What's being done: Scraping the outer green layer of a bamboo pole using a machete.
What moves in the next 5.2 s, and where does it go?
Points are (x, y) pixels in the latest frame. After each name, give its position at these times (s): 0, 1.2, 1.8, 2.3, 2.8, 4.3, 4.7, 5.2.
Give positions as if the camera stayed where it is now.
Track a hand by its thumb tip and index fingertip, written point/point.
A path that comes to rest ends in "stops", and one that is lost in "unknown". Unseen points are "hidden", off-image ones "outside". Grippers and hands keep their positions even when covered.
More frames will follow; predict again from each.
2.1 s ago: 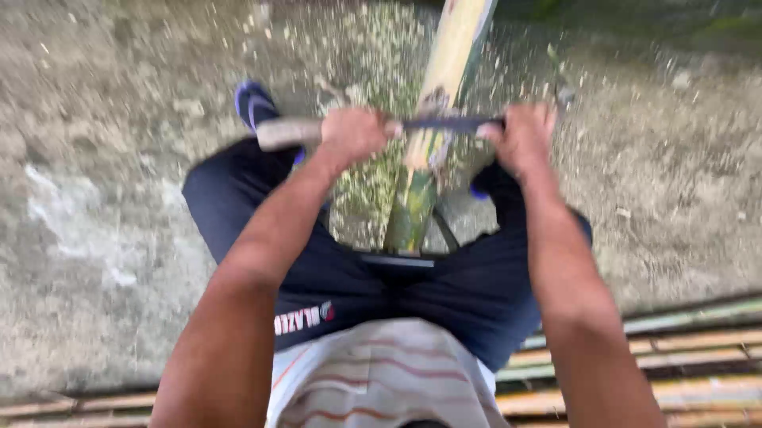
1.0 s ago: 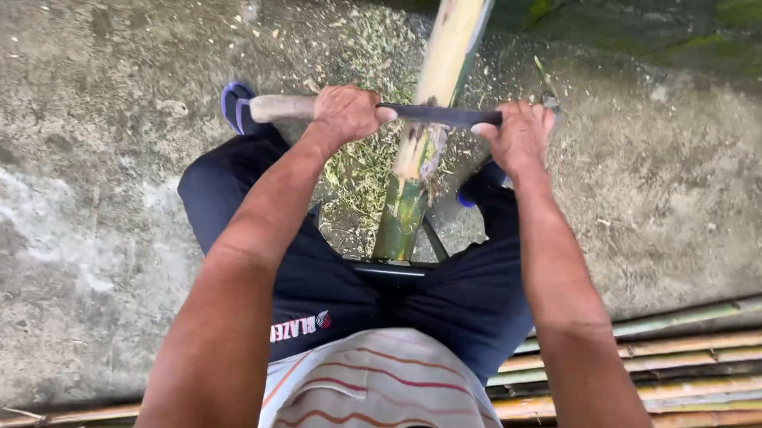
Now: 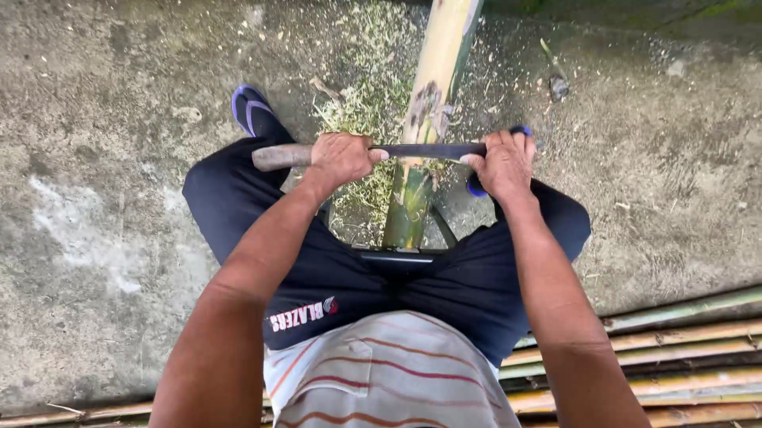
machete with wooden handle: (395, 151) (425, 148) (407, 142) (396, 159) (409, 137) (398, 130) (402, 130) (404, 106)
left hand: (380, 138)/(365, 144) (394, 155)/(370, 153) (382, 150)/(368, 140) (392, 152)/(370, 149) (397, 147)/(374, 148) (380, 127)/(363, 135) (385, 130)/(364, 138) (387, 122)/(366, 129)
right hand: (467, 147)/(486, 133) (471, 159)/(489, 140) (474, 158)/(492, 144) (471, 168)/(486, 161) (478, 144)/(485, 131) (472, 119)/(486, 108) (471, 125)/(486, 105) (468, 109)/(485, 100)

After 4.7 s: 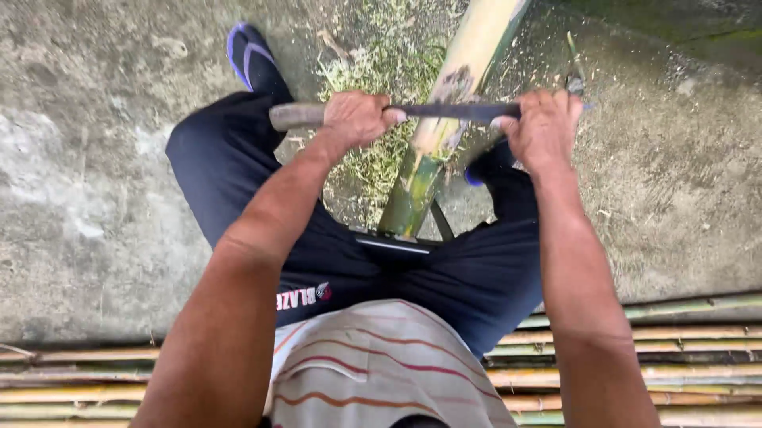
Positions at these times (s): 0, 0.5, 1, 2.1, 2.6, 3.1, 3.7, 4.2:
machete with wooden handle: (426, 111) (434, 83) (421, 119) (451, 69) (453, 98) (443, 73) (445, 98) (461, 114)
left hand: (408, 107)/(380, 111) (414, 100)/(385, 101) (391, 112)/(374, 114) (415, 97)/(406, 95) (435, 100)/(418, 90) (427, 82)/(403, 83) (432, 101)/(411, 97) (434, 120)/(426, 132)
right hand: (502, 118)/(523, 99) (504, 101)/(523, 93) (489, 119)/(509, 104) (440, 195)/(444, 195) (422, 194)/(433, 205) (425, 192)/(429, 200) stops

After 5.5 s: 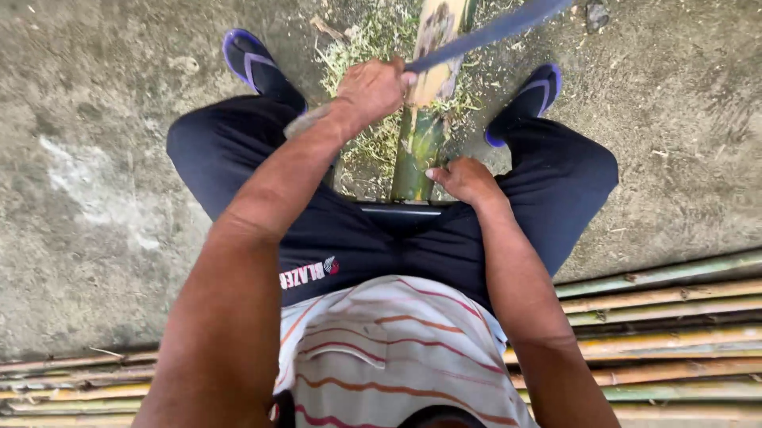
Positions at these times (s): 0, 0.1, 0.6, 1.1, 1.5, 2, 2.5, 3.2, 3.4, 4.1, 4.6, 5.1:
machete with wooden handle: (426, 62) (433, 80) (425, 102) outside (425, 6) outside outside outside outside outside outside outside
thick, partly scraped bamboo pole: (432, 81) (435, 64) outside stops
left hand: (404, 78)/(396, 75) (407, 83)/(395, 78) (408, 116)/(392, 115) (382, 52)/(372, 52) (386, 16)/outside outside outside outside outside outside outside outside
right hand: (429, 169)/(454, 179) (430, 169)/(453, 177) (469, 122)/(476, 127) (489, 66)/(525, 7) (524, 6)/outside outside outside outside outside outside outside outside

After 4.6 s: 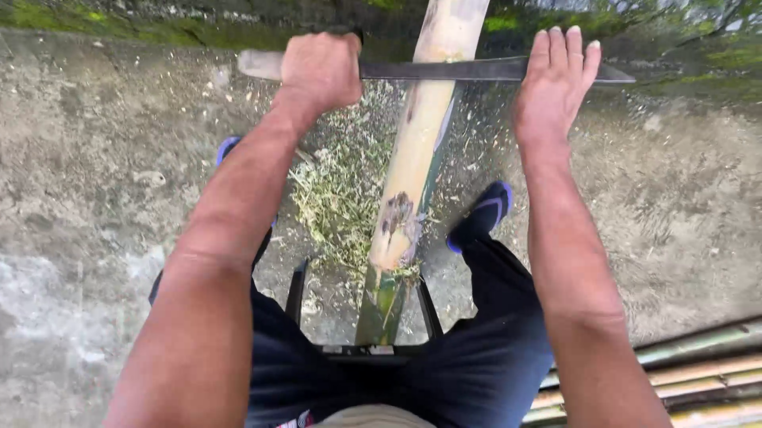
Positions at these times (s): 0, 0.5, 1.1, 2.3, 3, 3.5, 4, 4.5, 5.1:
machete with wooden handle: (433, 70) (437, 67) (420, 129) (434, 89) (420, 88) (411, 65) (433, 4) (429, 56) (319, 170)
thick, partly scraped bamboo pole: (414, 164) (414, 164) (414, 164) (414, 164) (414, 164) (414, 164) (414, 164) (414, 164) (436, 124)
left hand: (344, 85)/(343, 77) (348, 82)/(350, 77) (332, 128)/(338, 123) (343, 93)/(345, 87) (350, 80)/(348, 76) (362, 59)/(358, 56) (349, 54)/(350, 48) (363, 76)/(357, 69) (327, 239)/(335, 231)
right hand: (542, 86)/(541, 47) (557, 73)/(549, 37) (528, 119)/(520, 87) (555, 88)/(539, 55) (531, 102)/(529, 65) (516, 118)/(527, 70) (527, 83)/(539, 36) (536, 49)/outside (429, 259)/(436, 241)

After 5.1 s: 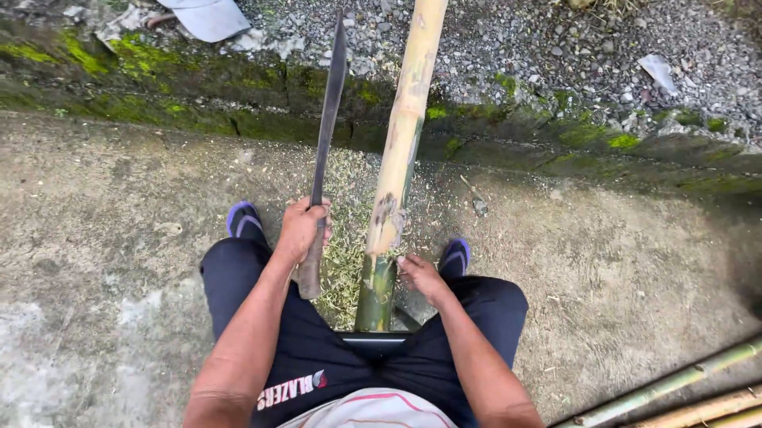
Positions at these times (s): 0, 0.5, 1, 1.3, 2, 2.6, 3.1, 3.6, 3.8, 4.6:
machete with wooden handle: (323, 155) (312, 149) (331, 144) (331, 134) (329, 139) (337, 134) (336, 134) (335, 159) (347, 169) (369, 226)
thick, partly scraped bamboo pole: (398, 160) (393, 176) (400, 192) (401, 194) (430, 205) (433, 210) (430, 218) (408, 214) (406, 212) (387, 238)
left hand: (325, 208)/(330, 205) (323, 193)/(328, 191) (336, 190)/(342, 187) (336, 185)/(343, 180) (331, 183)/(338, 181) (335, 177)/(343, 173) (335, 171)/(343, 168) (336, 190)/(340, 194) (340, 202)/(342, 215) (366, 232)/(359, 244)
right hand: (401, 259)/(405, 256) (399, 223)/(385, 220) (378, 227)/(376, 219) (377, 226)/(381, 216) (396, 232)/(402, 221) (398, 236)/(402, 228) (399, 243)/(405, 234) (386, 257)/(394, 251) (400, 281)/(406, 267) (436, 314)/(435, 301)

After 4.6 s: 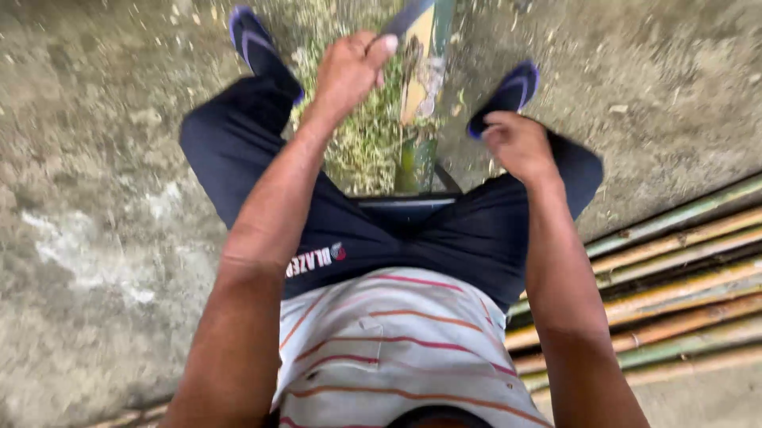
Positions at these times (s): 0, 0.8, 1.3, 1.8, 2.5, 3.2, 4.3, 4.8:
machete with wooden handle: (393, 30) outside outside outside (416, 6) outside outside outside
left hand: (391, 40)/(385, 62) outside outside outside outside/(383, 8) outside outside outside
right hand: (492, 134)/(490, 119) outside unknown

